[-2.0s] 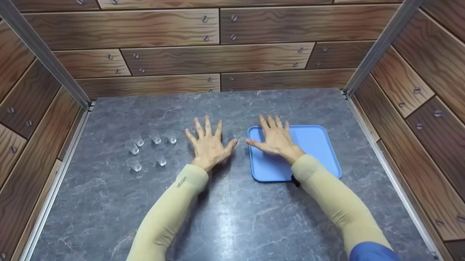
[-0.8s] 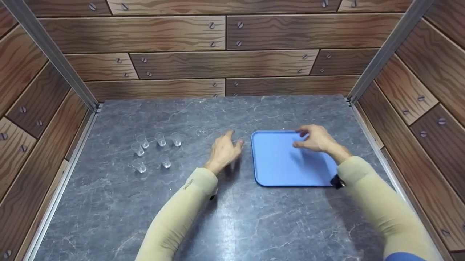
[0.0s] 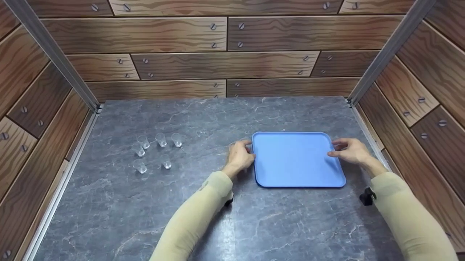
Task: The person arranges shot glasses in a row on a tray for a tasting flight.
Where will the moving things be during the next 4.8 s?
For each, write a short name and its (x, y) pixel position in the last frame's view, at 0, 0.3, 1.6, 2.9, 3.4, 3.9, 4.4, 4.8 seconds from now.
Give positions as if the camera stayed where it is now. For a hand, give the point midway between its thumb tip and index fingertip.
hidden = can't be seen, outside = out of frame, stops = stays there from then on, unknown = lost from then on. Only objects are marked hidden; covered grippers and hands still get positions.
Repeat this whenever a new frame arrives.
blue plastic tray: (297, 159) (298, 159) (290, 159) (261, 158) (252, 158) (244, 158) (238, 159) (238, 158)
left hand: (258, 151) (258, 153) (253, 154) (227, 157) (219, 157) (211, 157) (204, 157) (204, 157)
right hand: (333, 152) (333, 154) (329, 156) (301, 153) (293, 153) (286, 152) (280, 152) (280, 153)

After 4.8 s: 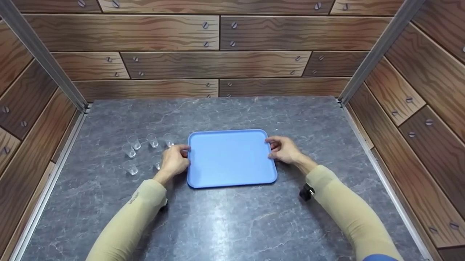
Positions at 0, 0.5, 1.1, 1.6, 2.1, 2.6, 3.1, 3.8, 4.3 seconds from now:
clear shot glass: (132, 169) (132, 169) (132, 169) (132, 169) (130, 168) (132, 166) (135, 157) (169, 148) (195, 145)
left hand: (197, 157) (196, 157) (149, 153) (141, 166) (141, 169) (142, 166) (146, 156) (180, 148) (205, 147)

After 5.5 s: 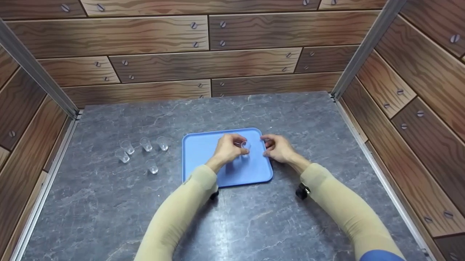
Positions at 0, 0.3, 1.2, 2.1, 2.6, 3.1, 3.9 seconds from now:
left hand: (254, 150) (256, 151) (242, 148) (188, 146) (164, 154) (163, 164) (164, 167)

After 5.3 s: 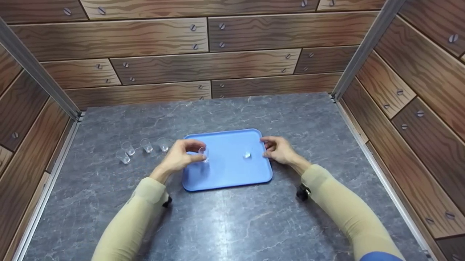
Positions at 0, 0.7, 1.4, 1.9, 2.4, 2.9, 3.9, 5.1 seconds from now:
clear shot glass: (204, 154) (226, 149) (236, 151) stops
left hand: (213, 155) (235, 149) (245, 153) (246, 152) (236, 147) (219, 153) (152, 148) (134, 156)

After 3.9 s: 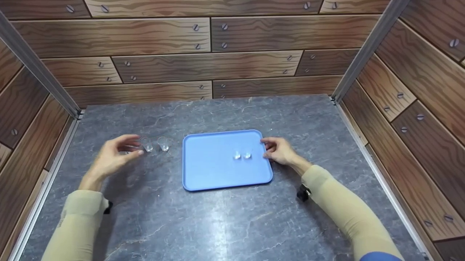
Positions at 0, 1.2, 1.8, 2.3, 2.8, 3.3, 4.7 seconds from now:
clear shot glass: hidden (123, 156) (125, 158) (131, 157) (147, 154) (164, 152) (223, 151)
left hand: (152, 148) (134, 155) (136, 158) (142, 156) (158, 153) (176, 152) (233, 152)

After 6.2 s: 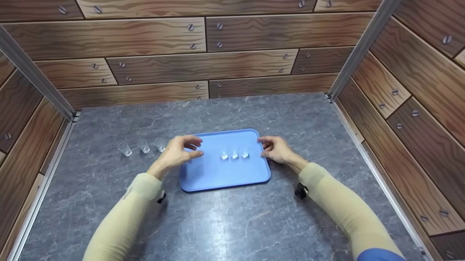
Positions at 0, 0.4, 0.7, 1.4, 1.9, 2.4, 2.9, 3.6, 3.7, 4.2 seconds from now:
clear shot glass: (125, 150) (125, 150) (125, 150) (125, 150) (125, 150) (125, 150) (126, 153) (149, 150) (154, 149) (177, 150)
left hand: (211, 151) (189, 145) (170, 142) (135, 143) (135, 148) (135, 149) (137, 150) (160, 149) (164, 149) (189, 151)

